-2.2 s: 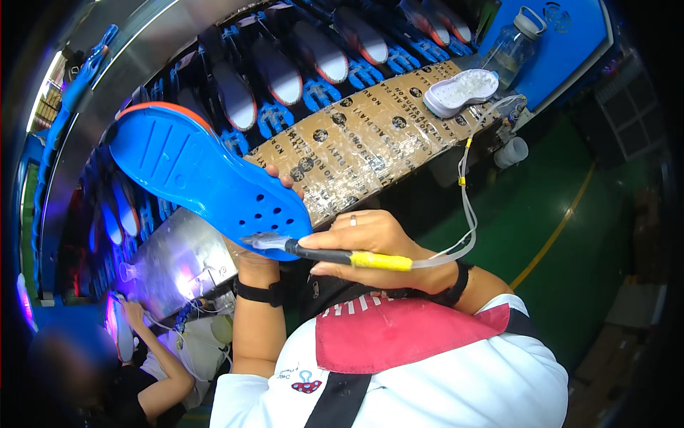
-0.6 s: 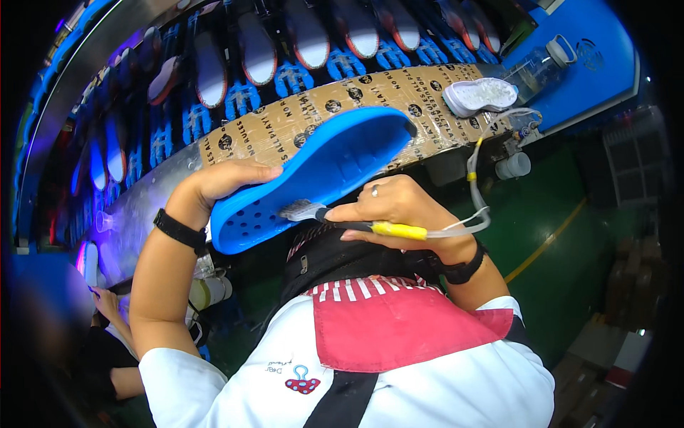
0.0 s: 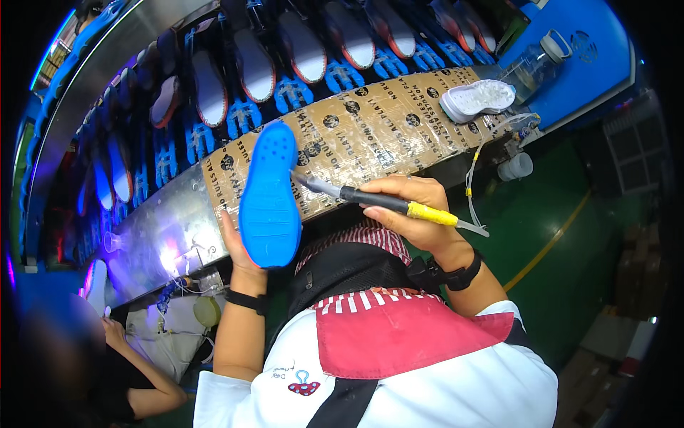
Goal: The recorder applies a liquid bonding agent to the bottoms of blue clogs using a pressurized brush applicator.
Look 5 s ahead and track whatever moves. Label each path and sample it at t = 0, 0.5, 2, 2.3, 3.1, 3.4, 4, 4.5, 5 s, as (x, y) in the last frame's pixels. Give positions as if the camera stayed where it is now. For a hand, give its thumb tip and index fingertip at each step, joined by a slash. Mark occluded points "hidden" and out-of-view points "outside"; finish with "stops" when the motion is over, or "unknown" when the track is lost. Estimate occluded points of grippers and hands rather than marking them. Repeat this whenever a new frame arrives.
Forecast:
brush applicator with black and yellow handle: (376, 200) (357, 201) (308, 256) (320, 250) (328, 273) (329, 275) (341, 258) (341, 250) (391, 204)
blue shoe sole with orange trim: (270, 195) (272, 197) (218, 134) (191, 134) (297, 140) (325, 171) (316, 198) (299, 193) (326, 150)
left hand: (221, 210)/(263, 188) (235, 219)/(284, 196) (187, 204)/(257, 139) (165, 209)/(230, 135) (198, 166)/(275, 147) (240, 160)/(286, 155) (256, 171)/(286, 174) (239, 187)/(269, 182) (270, 170)/(301, 148)
right hand: (364, 217)/(361, 192) (340, 206)/(334, 188) (294, 281)/(281, 254) (305, 274)/(293, 246) (323, 291)/(311, 273) (326, 287)/(313, 275) (337, 274)/(328, 261) (331, 267)/(323, 244) (381, 214)/(381, 189)

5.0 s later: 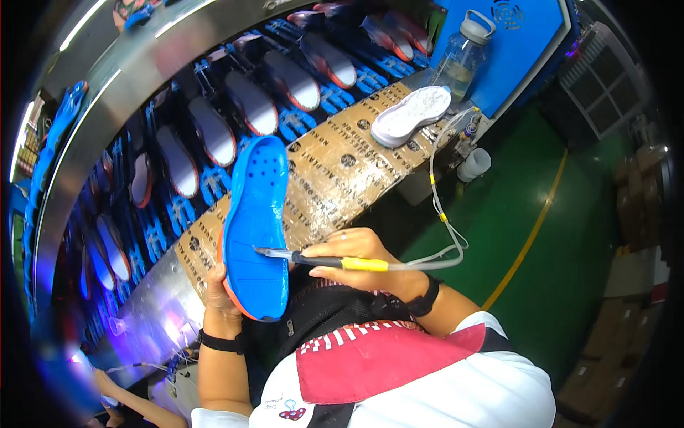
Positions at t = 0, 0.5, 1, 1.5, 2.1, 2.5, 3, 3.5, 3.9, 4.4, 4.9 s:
brush applicator with black and yellow handle: (323, 261) (424, 221) (423, 214) (395, 221) (387, 225) (294, 229) (278, 305) (287, 326) (282, 321) (300, 334) (291, 324)
blue shoe sole with orange trim: (256, 227) outside outside outside outside outside hidden hidden hidden hidden hidden
blue shoe sole with orange trim: hidden hidden (76, 82) (70, 128) (162, 173) (270, 228) (243, 230) (196, 237) (168, 247) (226, 209) (287, 256)
left hand: (216, 256)/(244, 225) (146, 8)/outside (90, 73)/(72, 69) (40, 168)/(34, 160) (160, 212)/(207, 173) (263, 271)/(298, 238) (242, 284)/(275, 252) (205, 277)/(254, 240) (180, 274)/(219, 234) (196, 264)/(235, 244) (249, 258)/(265, 269)
right hand: (317, 272)/(309, 251) (412, 228)/(412, 211) (417, 223)/(416, 206) (390, 232)/(387, 213) (376, 231)/(369, 215) (278, 234)/(278, 215) (274, 300)/(261, 290) (273, 324)/(258, 311) (277, 344)/(260, 324) (295, 343)/(278, 331) (297, 334)/(279, 326)

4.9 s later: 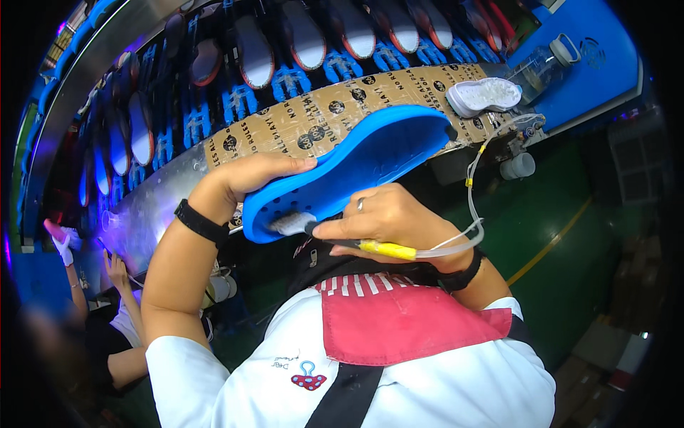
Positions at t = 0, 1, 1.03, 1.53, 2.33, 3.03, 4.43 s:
brush applicator with black and yellow handle: (342, 240) (385, 195) (385, 194) (367, 179) (296, 162) (305, 220) (349, 238)
blue shoe sole with orange trim: (347, 171) (234, 128) (238, 144) (275, 160) (287, 112) (231, 94) (238, 87)
left hand: (308, 160)/(315, 179) (224, 160)/(260, 140) (213, 166)/(254, 141) (236, 185)/(279, 161) (243, 178)/(287, 128) (199, 166)/(261, 104) (156, 167)/(260, 101)
right hand: (342, 254)/(329, 238) (374, 215)/(371, 188) (375, 213)/(371, 186) (349, 187)/(345, 168) (289, 156)/(291, 135) (291, 235)/(281, 208) (333, 263)/(319, 232)

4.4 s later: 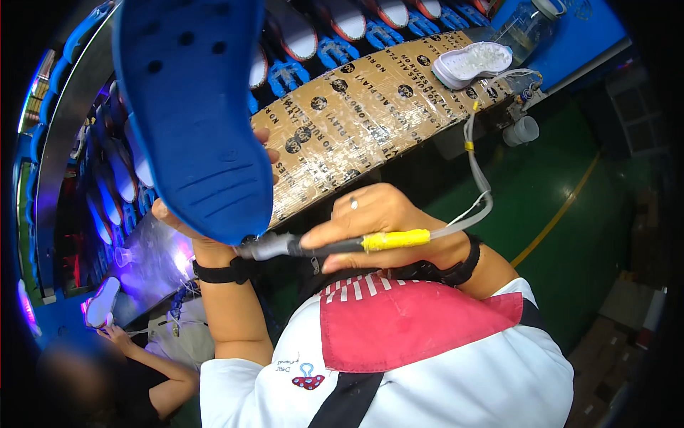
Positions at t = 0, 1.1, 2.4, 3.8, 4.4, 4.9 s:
brush applicator with black and yellow handle: (340, 246) (344, 248) (449, 157) (463, 165) (440, 161) (346, 215)
blue shoe sole with orange trim: (198, 118) (316, 184) (341, 55) hidden hidden hidden
blue shoe sole with orange trim: hidden hidden hidden (103, 30) (257, 104) (310, 134)
left hand: (141, 213)/(230, 120) (246, 166)/(280, 167) (263, 111)/(301, 76) (71, 81)/(99, 41) (239, 148)/(285, 128) (292, 181)/(329, 171)
right hand: (328, 273)/(308, 245) (341, 262)/(331, 248) (434, 168)/(438, 145) (458, 173)/(450, 152) (423, 170)/(417, 146) (334, 203)/(326, 184)

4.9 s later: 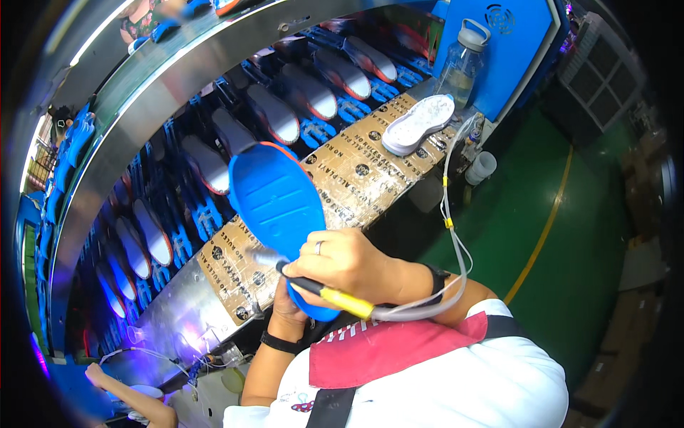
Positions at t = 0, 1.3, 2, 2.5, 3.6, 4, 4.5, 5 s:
brush applicator with black and yellow handle: (310, 286) (312, 314) (319, 310) (340, 306) (347, 271) (346, 265) (326, 253) (270, 260)
blue shoe sole with orange trim: (286, 225) (195, 217) (314, 241) (306, 269) (241, 225) (253, 261) (258, 256) (269, 228)
left hand: (278, 264)/(306, 251) (199, 271)/(241, 230) (271, 248)/(289, 250) (273, 263)/(284, 267) (236, 257)/(253, 242) (228, 285)/(261, 260) (231, 281)/(265, 252) (234, 281)/(266, 238)
right hand: (302, 279)/(292, 269) (306, 324)/(291, 308) (322, 319)/(304, 311) (338, 315)/(322, 308) (343, 288)/(332, 273) (342, 280)/(331, 261) (314, 265)/(307, 250) (260, 257)/(259, 242)

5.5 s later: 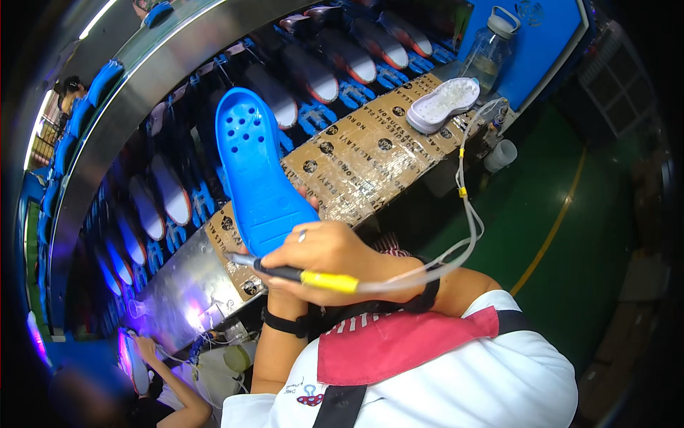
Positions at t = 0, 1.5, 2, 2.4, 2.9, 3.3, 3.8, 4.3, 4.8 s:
brush applicator with black and yellow handle: (291, 274) (337, 281) (336, 288) (341, 298) (336, 314) (344, 310) (351, 291) (377, 239) (453, 204)
blue shoe sole with orange trim: (262, 180) (218, 179) (309, 179) (332, 223) (335, 231) (324, 245) (305, 247) (303, 216) outside
left hand: (236, 245)/(277, 186) (190, 259)/(236, 182) (222, 219)/(260, 190) (261, 212)/(293, 208) (268, 220)/(300, 214) (259, 230)/(291, 227) (247, 240)/(277, 231) (258, 238)/(287, 208) outside
right hand: (282, 272)/(274, 254) (327, 302)/(311, 283) (330, 304)/(317, 293) (336, 311)/(323, 301) (332, 322)/(318, 313) (343, 321)/(333, 314) (345, 304)/(336, 289) (368, 248)/(364, 228) (445, 211)/(441, 194)

